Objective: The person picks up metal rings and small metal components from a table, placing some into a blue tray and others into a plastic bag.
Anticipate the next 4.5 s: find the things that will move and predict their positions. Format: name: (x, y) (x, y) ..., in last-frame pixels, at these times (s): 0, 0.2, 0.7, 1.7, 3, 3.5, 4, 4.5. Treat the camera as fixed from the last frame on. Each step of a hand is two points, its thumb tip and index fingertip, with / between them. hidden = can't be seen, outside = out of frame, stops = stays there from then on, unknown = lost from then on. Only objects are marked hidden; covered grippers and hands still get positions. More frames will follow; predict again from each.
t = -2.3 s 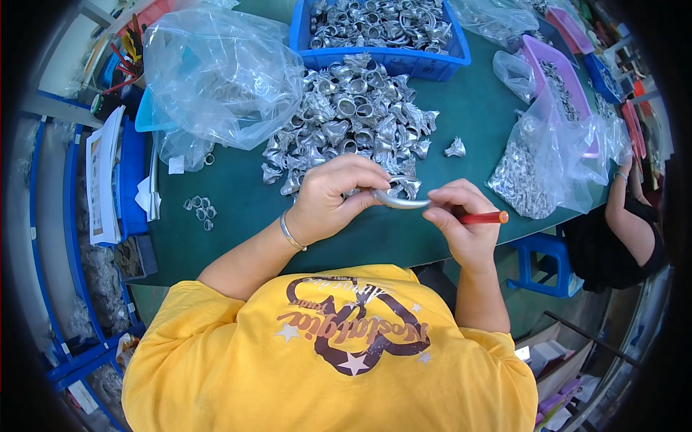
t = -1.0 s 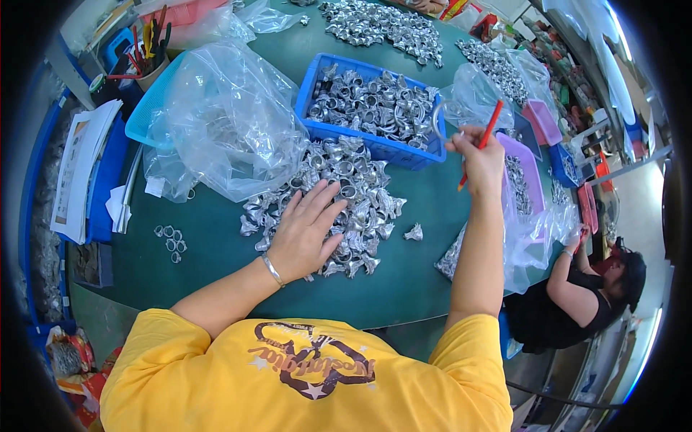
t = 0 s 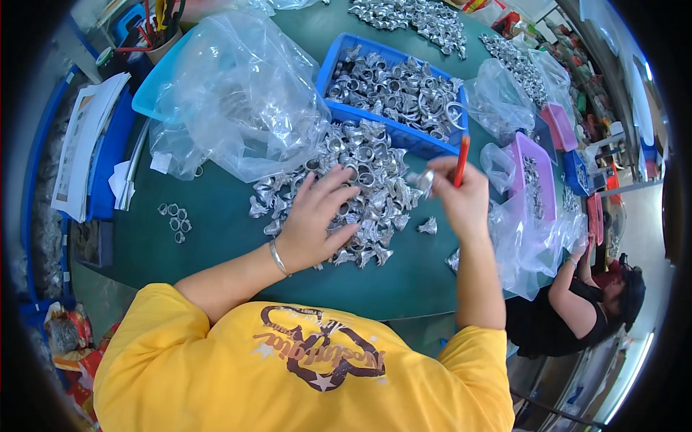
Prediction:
red pencil: (461, 164) (423, 231) (470, 207) (444, 205) stops
chunky silver ring: (423, 181) (375, 228) (369, 234) hidden hidden hidden hidden hidden
left hand: (352, 228)/(357, 190) (372, 244)/(380, 214) (363, 245)/(363, 238) (336, 64)/(327, 70) (383, 66)/(393, 49) (383, 90)/(381, 72) (397, 99)/(398, 74) (388, 94)/(388, 78)
right hand: (433, 173)/(431, 166) (389, 227)/(394, 218) (460, 221)/(473, 200) (452, 98)/(451, 109) (426, 106)/(429, 91) (486, 88)/(479, 87) (436, 140)/(448, 131) (476, 112)/(466, 110)

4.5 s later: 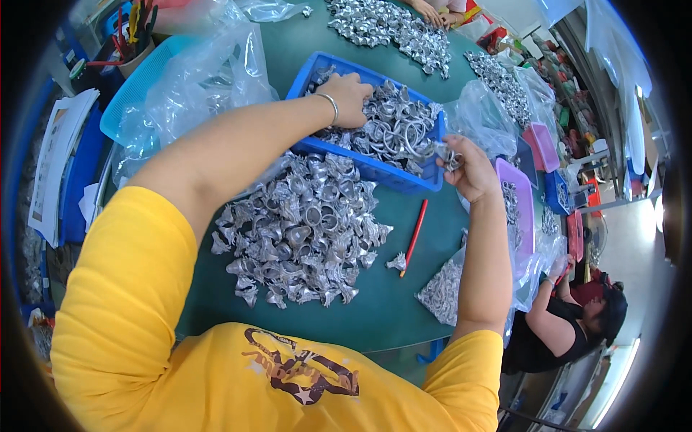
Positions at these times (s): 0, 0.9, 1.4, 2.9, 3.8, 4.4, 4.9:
chunky silver ring: hidden hidden (421, 139) (394, 210) stops
left hand: (360, 118)/(362, 101) (370, 117)/(363, 104) (367, 118)/(363, 104) (423, 127)/(428, 116) (354, 153)/(369, 122) (355, 148)/(365, 120) (352, 106)/(355, 89)
right hand: (454, 140)/(443, 138) (414, 156)/(419, 148) (406, 142)/(418, 130) (447, 179)/(441, 166) (439, 159)/(430, 145) (422, 177)/(420, 164) (440, 163)/(434, 158)

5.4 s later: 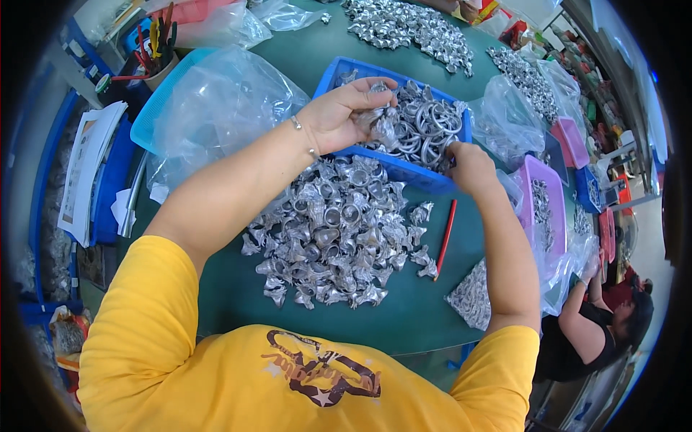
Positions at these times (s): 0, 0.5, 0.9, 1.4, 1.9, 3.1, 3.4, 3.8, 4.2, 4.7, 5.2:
handful of silver rings: (377, 117) (338, 148) hidden hidden hidden hidden hidden hidden hidden hidden hidden
chunky silver ring: hidden hidden hidden hidden hidden hidden hidden hidden (370, 148) (356, 188) hidden
left hand: (381, 93)/(391, 85) (320, 119)/(341, 128) (334, 165)/(347, 173) (350, 202)/(367, 190) (329, 240)/(334, 240) (343, 234)/(348, 173) (341, 238)/(350, 186) (340, 238)/(348, 187) (341, 240)/(348, 193) (342, 239)/(345, 170) (341, 244)/(348, 182)
right hand: (455, 168)/(453, 158) (456, 166)/(453, 164) (473, 177)/(473, 169) (461, 156)/(460, 154) (395, 140)/(389, 136) (414, 126)/(412, 121) (400, 147)/(388, 140) (402, 137)/(384, 138) (376, 144)/(374, 144) (374, 133)/(365, 136) (360, 126)/(355, 125)

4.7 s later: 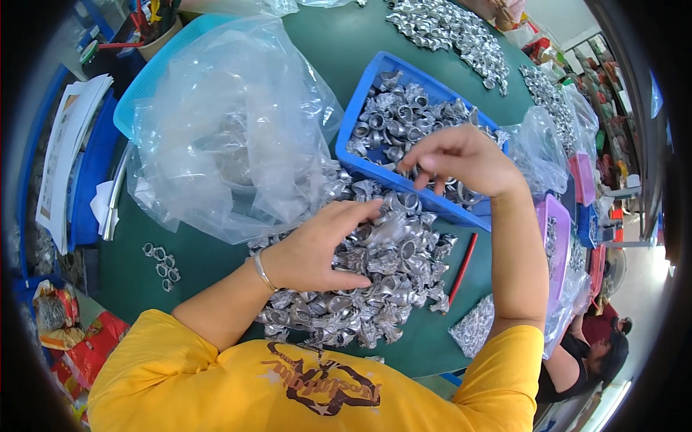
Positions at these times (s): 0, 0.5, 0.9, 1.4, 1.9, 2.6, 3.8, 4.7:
left hand: (366, 279)/(381, 201) (364, 284)/(382, 215) (365, 282)/(377, 195) (366, 281)/(381, 198) (367, 280)/(383, 201) (371, 280)/(383, 199) (373, 277)/(389, 219) (373, 276)/(378, 189)
right hand: (422, 162)/(409, 161) (396, 140)/(389, 136) (401, 154)/(394, 153) (398, 152)/(405, 155) (413, 124)/(407, 115) (383, 132)/(387, 123) (426, 134)/(419, 125) (434, 136)/(416, 124)

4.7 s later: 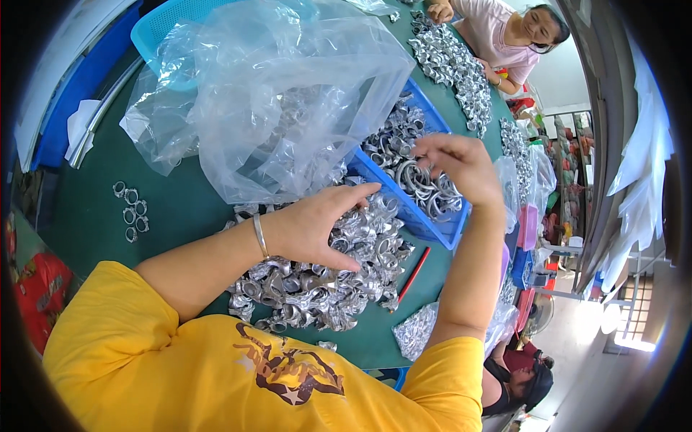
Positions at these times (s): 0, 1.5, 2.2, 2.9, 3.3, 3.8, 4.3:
chunky silver ring: hidden hidden (361, 229) (350, 229) (344, 233) stops
left hand: (355, 264)/(378, 189) (354, 266)/(378, 216) (351, 252)/(372, 207) (349, 249)/(368, 208) (344, 253)/(364, 211) (342, 254)/(361, 217) (343, 253)/(361, 216)
right hand: (430, 160)/(419, 145) (401, 131)/(406, 123) (377, 246)/(379, 219) (433, 155)/(430, 137) (383, 137)/(386, 139) (408, 122)/(406, 119) (406, 111)/(414, 102)

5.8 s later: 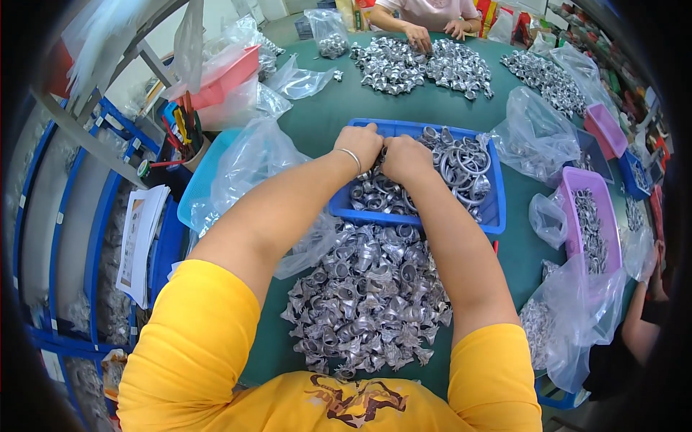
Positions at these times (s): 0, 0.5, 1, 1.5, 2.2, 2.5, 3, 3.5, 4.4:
handful of silver rings: hidden (410, 128) (431, 233) hidden hidden hidden hidden hidden hidden
handful of silver rings: hidden (355, 140) (384, 242) hidden hidden hidden hidden hidden hidden
handful of silver rings: hidden hidden hidden hidden hidden hidden (507, 138) (499, 140) (483, 145)
left hand: (370, 149)/(373, 146) (350, 120)/(358, 129) (376, 250)/(375, 243) (365, 152)/(369, 146) (412, 277)/(418, 261) (433, 172)/(445, 144) (430, 170)/(450, 138) (425, 170)/(431, 143) (361, 113)/(400, 119)
right hand: (390, 161)/(389, 152) (417, 114)/(407, 112) (415, 251)/(416, 227) (450, 235)/(457, 222) (452, 276)/(459, 267) (494, 156)/(493, 151) (493, 139)/(497, 131) (478, 155)/(472, 150) (498, 130)/(474, 130)

